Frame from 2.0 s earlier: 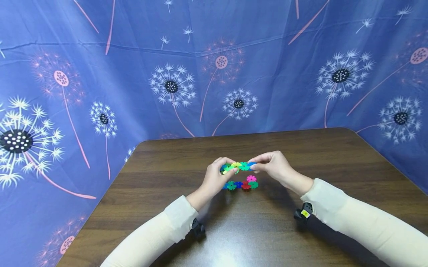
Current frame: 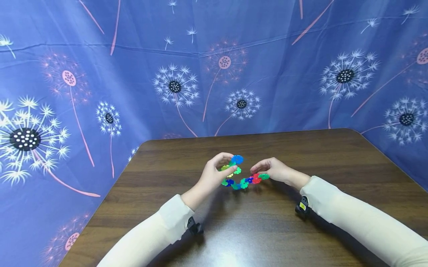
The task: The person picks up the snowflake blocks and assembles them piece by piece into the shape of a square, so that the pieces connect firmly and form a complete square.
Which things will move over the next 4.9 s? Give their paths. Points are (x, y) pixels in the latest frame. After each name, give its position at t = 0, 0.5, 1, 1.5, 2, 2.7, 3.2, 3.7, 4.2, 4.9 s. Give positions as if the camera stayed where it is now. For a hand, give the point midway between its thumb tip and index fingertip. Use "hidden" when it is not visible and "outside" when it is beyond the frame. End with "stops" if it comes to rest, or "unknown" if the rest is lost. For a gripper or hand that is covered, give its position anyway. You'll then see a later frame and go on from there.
pink snowflake block: (255, 177) (255, 177) (255, 177) (255, 177) (258, 180) (248, 169) (241, 161) (233, 167) stops
left hand: (240, 163) (236, 169) (232, 171) (232, 171) (233, 171) (230, 170) stops
right hand: (259, 175) (257, 181) (259, 183) (264, 183) (265, 183) (263, 162) (248, 159) (240, 165) (236, 166) (242, 161)

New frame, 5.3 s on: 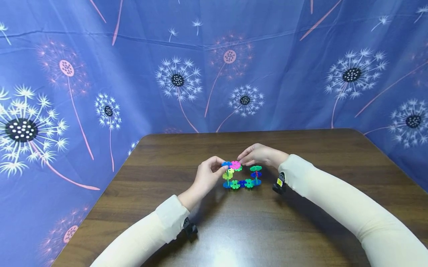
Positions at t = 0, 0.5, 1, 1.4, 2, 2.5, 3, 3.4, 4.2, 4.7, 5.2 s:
light green snowflake block: (239, 169) (239, 169) (241, 168) (242, 164) (246, 164) (243, 164) stops
right hand: (244, 162) (240, 167) (243, 170) (245, 167) (248, 165) (245, 165) (245, 166) (246, 165) (240, 160) (234, 166) (234, 171)

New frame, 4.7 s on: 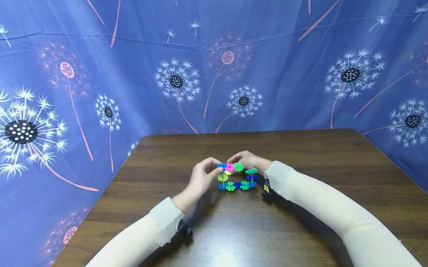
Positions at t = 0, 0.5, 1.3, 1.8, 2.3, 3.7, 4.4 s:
pale yellow snowflake block: (228, 172) (228, 173) (240, 162) (247, 165) (245, 166) (244, 167) (241, 163)
left hand: (226, 168) (226, 168) (226, 168) (224, 167) (225, 167) (240, 168) (237, 165)
right hand: (233, 167) (233, 171) (245, 163) (251, 164) (249, 165) (246, 165) (256, 172)

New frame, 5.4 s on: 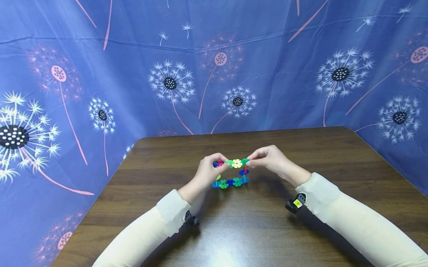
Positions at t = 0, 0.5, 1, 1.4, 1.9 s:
left hand: (234, 165) (235, 165) (223, 159) (216, 169) (217, 176)
right hand: (251, 163) (251, 163) (250, 163) (251, 164) (250, 173)

